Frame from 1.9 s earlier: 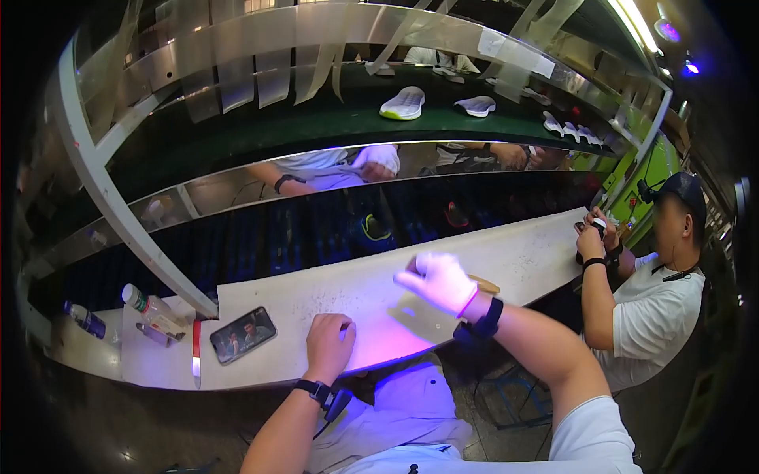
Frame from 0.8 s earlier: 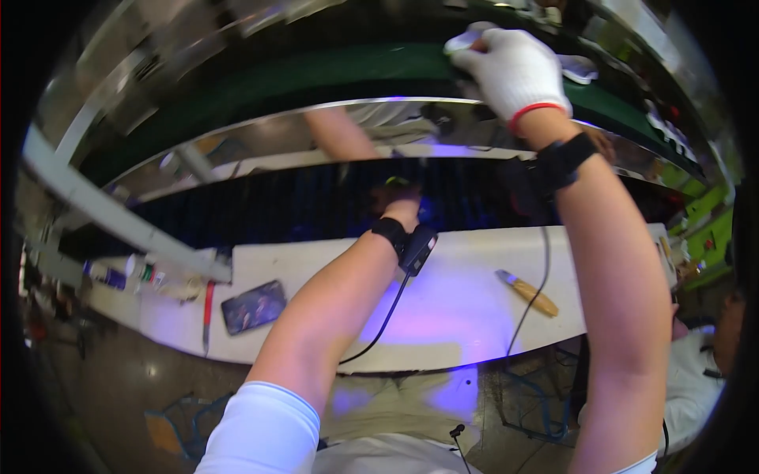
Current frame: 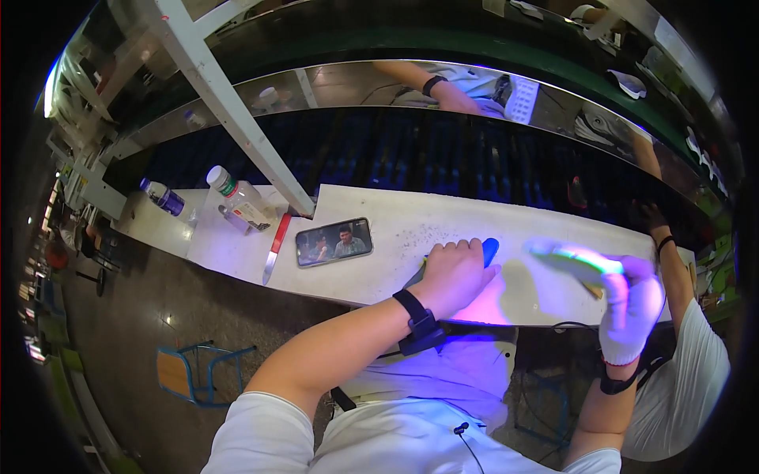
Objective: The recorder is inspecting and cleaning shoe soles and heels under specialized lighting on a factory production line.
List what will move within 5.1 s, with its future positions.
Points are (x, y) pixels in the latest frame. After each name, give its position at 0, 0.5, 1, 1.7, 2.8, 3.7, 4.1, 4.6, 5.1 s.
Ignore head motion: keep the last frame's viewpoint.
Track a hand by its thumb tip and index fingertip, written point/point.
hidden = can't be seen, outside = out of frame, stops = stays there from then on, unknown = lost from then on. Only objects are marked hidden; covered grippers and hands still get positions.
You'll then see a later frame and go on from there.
blue shoe upper: (472, 255) (483, 288) (494, 294) (494, 299) (428, 300) (512, 309) (529, 310) (500, 273) (471, 266)
white and neon green sole: (575, 262) (541, 307) (488, 331) (473, 344) (408, 338) (507, 348) (529, 338) (521, 285) (501, 265)
left hand: (484, 273)/(471, 257) (492, 320)/(487, 287) (473, 349)/(462, 326) (462, 348)/(453, 320) (399, 349)/(394, 286) (477, 353)/(481, 336) (502, 350)/(507, 323) (488, 309)/(506, 247) (467, 289)/(457, 255)
right hand: (608, 273)/(612, 266) (570, 318)/(563, 311) (487, 338)/(497, 325) (461, 356)/(489, 349) (419, 332)/(433, 322) (493, 362)/(518, 324) (530, 348)/(538, 324) (529, 294)/(517, 247) (518, 220)/(503, 227)

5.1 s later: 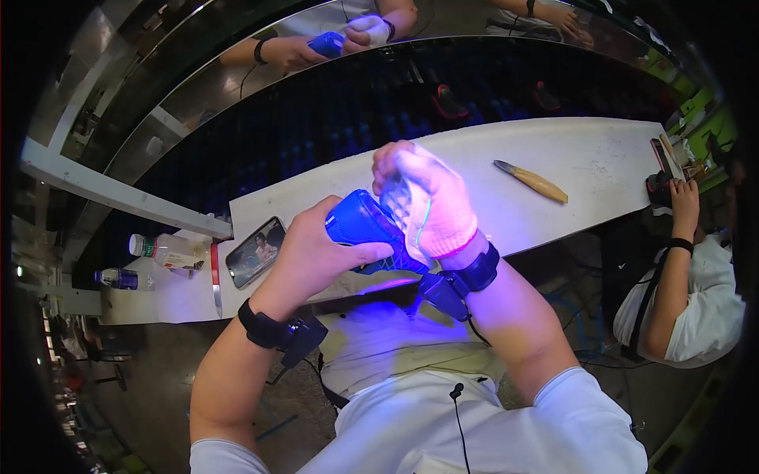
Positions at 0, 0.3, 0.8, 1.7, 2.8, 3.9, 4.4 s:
blue shoe upper: (365, 231) (386, 214) (455, 266) hidden hidden hidden hidden
white and neon green sole: (406, 216) (413, 208) (478, 262) hidden hidden hidden hidden
black and pink shoe upper: (448, 103) (448, 103) (448, 103) (448, 103) (406, 147) (379, 243) (416, 242)
black and white sole: hidden hidden hidden outside outside (490, 228) (431, 286)
left hand: (384, 253)/(363, 220) (400, 235)/(374, 206) (451, 305)/(429, 248) (363, 300)/(316, 231) (401, 133)/(414, 139) (417, 253)/(398, 219) (421, 307)/(402, 288)
right hand: (405, 157)/(391, 172) (387, 166)/(385, 178) (512, 255)/(435, 202) unknown

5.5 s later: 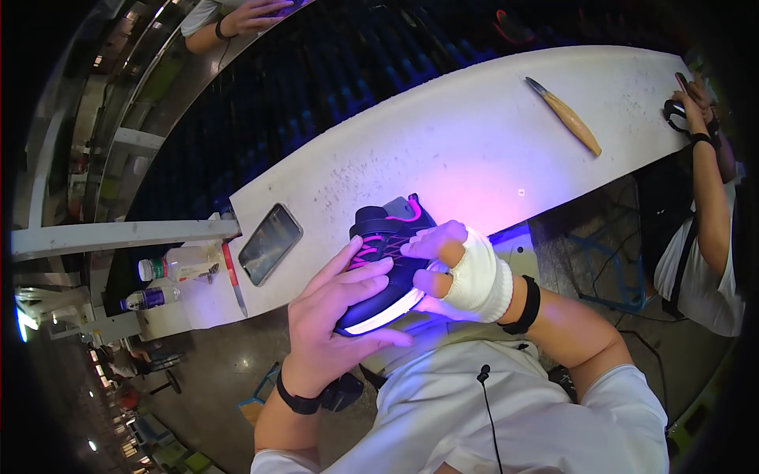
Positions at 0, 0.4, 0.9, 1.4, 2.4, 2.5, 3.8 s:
black and pink shoe upper: (382, 261) (360, 262) (353, 276) (426, 246) (477, 199) (469, 197) (402, 147)
black and white sole: (385, 313) (374, 308) (404, 308) (500, 273) (506, 231) (506, 228) (441, 164)
left hand: (410, 341)/(382, 283) (375, 323)/(349, 267) (388, 323)/(361, 247) (474, 288)/(455, 264) (475, 255)/(456, 212) (466, 259)/(453, 205) (435, 208)/(389, 163)
right hand: (420, 302)/(423, 285) (402, 278)/(408, 259) (415, 299)/(433, 264) (477, 324)/(491, 253) (543, 220)/(536, 196) (556, 199)/(542, 188) (401, 132)/(396, 138)

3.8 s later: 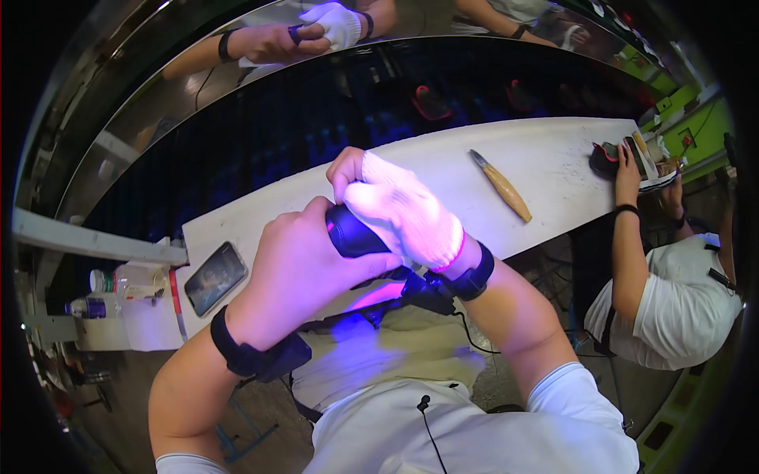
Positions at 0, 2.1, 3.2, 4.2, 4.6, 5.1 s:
black and pink shoe upper: (429, 103) (429, 103) (369, 112) (332, 239) (343, 280) (348, 297)
black and white sole: hidden outside outside (451, 274) (429, 284) (373, 329)
left hand: (372, 265)/(336, 221) (355, 329)/(329, 287) (380, 106)/(377, 108) (382, 237)/(361, 226) (368, 289)/(345, 254) (356, 344)/(340, 327)

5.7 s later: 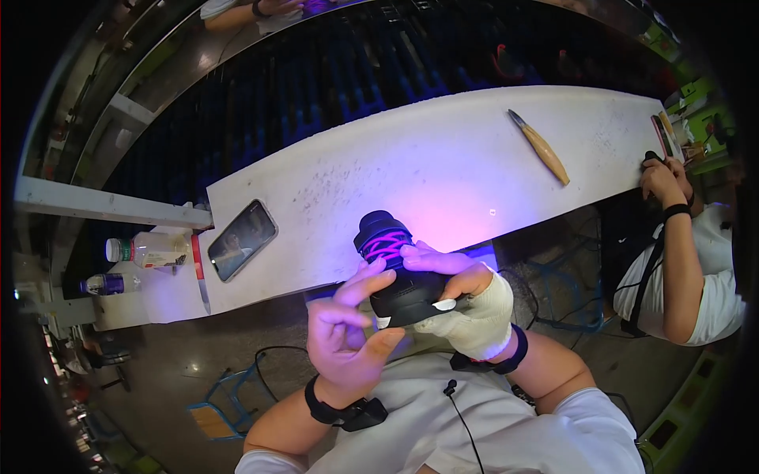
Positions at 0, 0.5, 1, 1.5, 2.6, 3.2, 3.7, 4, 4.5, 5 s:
black and pink shoe upper: (396, 265) (356, 253) (329, 273) (323, 279) (418, 255) (466, 230) (371, 237) (341, 239) (416, 180) (478, 279)
black and white sole: (416, 313) (363, 315) (342, 326) (348, 322) (456, 297) (471, 268) (420, 220) (391, 207) (432, 186) (486, 292)
left hand: (402, 334)/(370, 305) (317, 316)/(328, 286) (341, 342)/(321, 302) (351, 324)/(303, 272) (450, 304)/(426, 296) (442, 285)/(436, 248) (427, 274)/(398, 190) (382, 257)/(356, 218) (438, 230)/(377, 194) (451, 315)/(437, 243)
right hand: (410, 327)/(440, 297) (378, 310)/(392, 287) (377, 287)/(374, 272) (366, 299)/(371, 294) (447, 331)/(453, 266) (497, 274)/(496, 233) (410, 252)/(406, 173) (387, 142)/(375, 154) (408, 144)/(390, 159) (519, 288)/(451, 226)

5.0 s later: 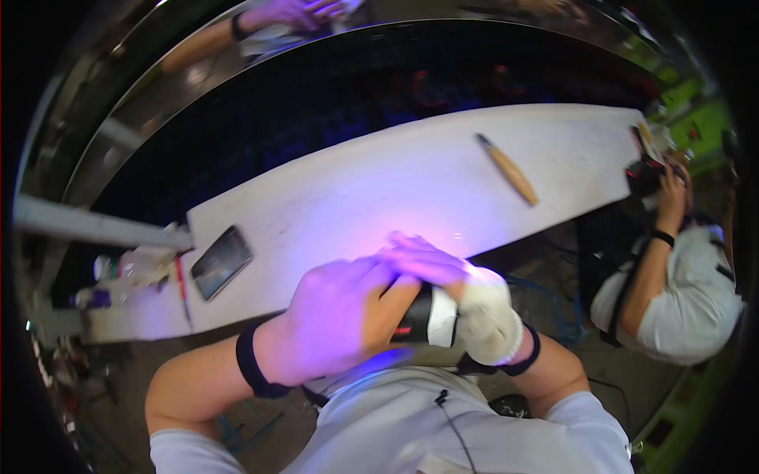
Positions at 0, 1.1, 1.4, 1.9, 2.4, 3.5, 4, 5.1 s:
black and pink shoe upper: (427, 89) (427, 89) (427, 89) (391, 99) (373, 127) (333, 270) (316, 299) (351, 289)
black and white sole: hidden outside outside outside outside (457, 248) (379, 308) (367, 346)
left hand: (412, 337)/(395, 270) (341, 343)/(292, 292) (330, 281)/(304, 243) (428, 89)/(397, 92) (383, 131)/(384, 116) (387, 258)/(368, 227) (360, 320)/(351, 308) (355, 361)/(324, 319)

